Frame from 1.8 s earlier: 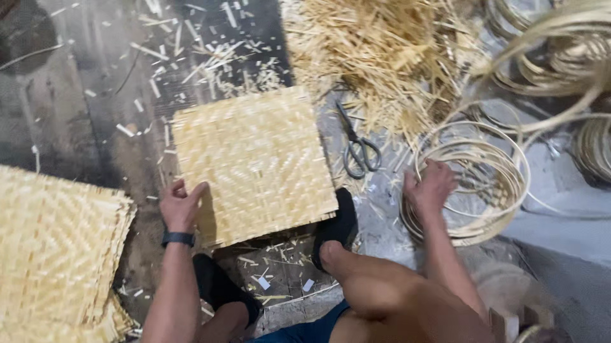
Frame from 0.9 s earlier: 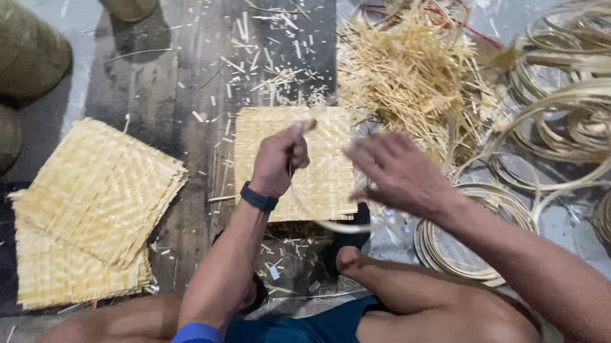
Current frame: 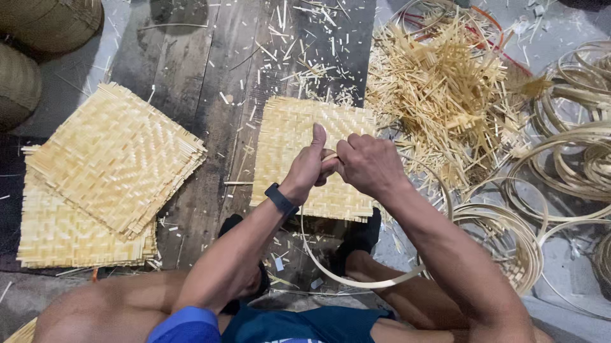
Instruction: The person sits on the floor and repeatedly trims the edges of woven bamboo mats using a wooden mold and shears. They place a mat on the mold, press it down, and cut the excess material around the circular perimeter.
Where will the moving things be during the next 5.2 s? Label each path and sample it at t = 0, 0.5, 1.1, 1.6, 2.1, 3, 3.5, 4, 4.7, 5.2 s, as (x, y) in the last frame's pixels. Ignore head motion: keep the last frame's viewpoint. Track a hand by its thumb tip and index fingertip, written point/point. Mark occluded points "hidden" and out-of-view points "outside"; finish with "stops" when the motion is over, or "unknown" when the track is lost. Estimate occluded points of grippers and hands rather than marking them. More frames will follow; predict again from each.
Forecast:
thin bamboo hoop: (376, 217) (359, 202) (337, 157) (324, 141) (318, 139) (313, 156) (315, 158) (313, 159) (321, 156) (322, 158)
left hand: (315, 125)/(315, 166) (310, 126)/(311, 151) (275, 110)/(278, 127) (255, 106)/(254, 123) (247, 122)/(257, 129) (264, 157)/(259, 153) (266, 161)/(262, 159) (264, 159)/(261, 158) (313, 113)/(311, 113) (315, 113)/(311, 110)
right hand: (329, 163)/(350, 156) (349, 125)/(375, 147) (414, 125)/(394, 137) (403, 125)/(387, 139) (386, 129)/(374, 139) (361, 156)/(366, 154) (362, 157)/(366, 156) (362, 159)/(364, 160) (290, 201)/(295, 170) (296, 205)/(295, 183)

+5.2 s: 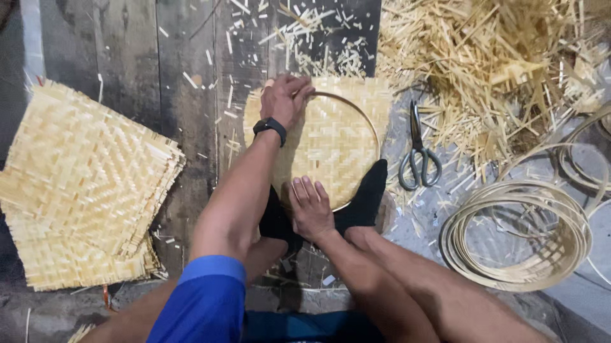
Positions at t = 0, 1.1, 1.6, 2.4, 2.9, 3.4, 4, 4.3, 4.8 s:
thin bamboo hoop: (325, 152) (318, 155) (312, 153) (312, 158) (314, 157) (316, 152) (311, 159) (311, 159) (312, 152)
woven bamboo mat: (323, 145) (316, 155) (311, 153) (308, 160) (309, 160) (309, 156) (311, 158) (311, 158) (312, 150)
left hand: (312, 88)/(308, 81) (310, 84)/(301, 94) (308, 83)/(298, 94) (248, 126)/(249, 138) (253, 126)/(252, 133) (249, 136)/(255, 142) (235, 145)/(232, 142) (235, 143)/(233, 141) (237, 131)/(252, 144)
right hand: (295, 211)/(292, 187) (355, 102)/(351, 106) (362, 100)/(357, 116) (258, 108)/(283, 104) (250, 115)/(259, 104) (252, 118)/(282, 110) (424, 168)/(442, 154) (422, 218)/(432, 208) (380, 131)/(366, 131)

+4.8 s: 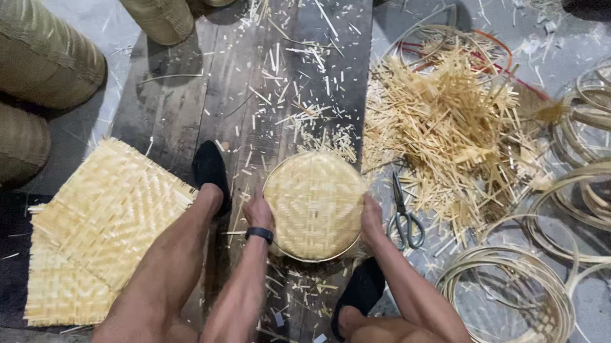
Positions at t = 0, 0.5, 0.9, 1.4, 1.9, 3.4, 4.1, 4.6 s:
thin bamboo hoop: (315, 207) (321, 211) (323, 219) (323, 229) (317, 229) (316, 224) stops
woven bamboo mat: (315, 205) (322, 211) (323, 217) (323, 227) stops
round wooden mold: hidden (320, 209) (322, 218) (324, 227) (317, 228) stops
metal shears: (402, 212) (402, 212) (402, 212) (402, 212) (397, 219) (381, 232) (366, 211) (369, 212)
left hand: (257, 186)/(266, 201) (266, 190)/(275, 188) (318, 222)/(286, 201) (311, 220)/(302, 196) (350, 214)/(313, 192) (335, 244)/(343, 210) (327, 251)/(346, 219) (320, 252)/(348, 228)
right hand: (370, 192)/(359, 195) (380, 202)/(369, 200) (328, 208)/(330, 179) (334, 217)/(339, 189) (388, 235)/(408, 219) (381, 242)/(395, 242) (369, 220)/(383, 212) (372, 217)/(385, 218)

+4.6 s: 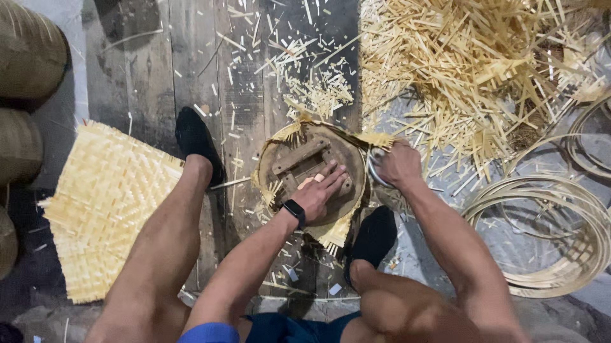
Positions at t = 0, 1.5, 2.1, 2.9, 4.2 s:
metal shears: (372, 152) (389, 159) (384, 159) (383, 158) (371, 162)
left hand: (319, 205)/(345, 177) (345, 210)/(325, 174) (330, 219)/(331, 180) (317, 215)/(321, 181) (335, 205)/(321, 162)
right hand: (375, 158)/(391, 157) (387, 171)/(406, 158) (383, 169)/(394, 155) (382, 168)/(398, 164) (371, 172)/(386, 169)

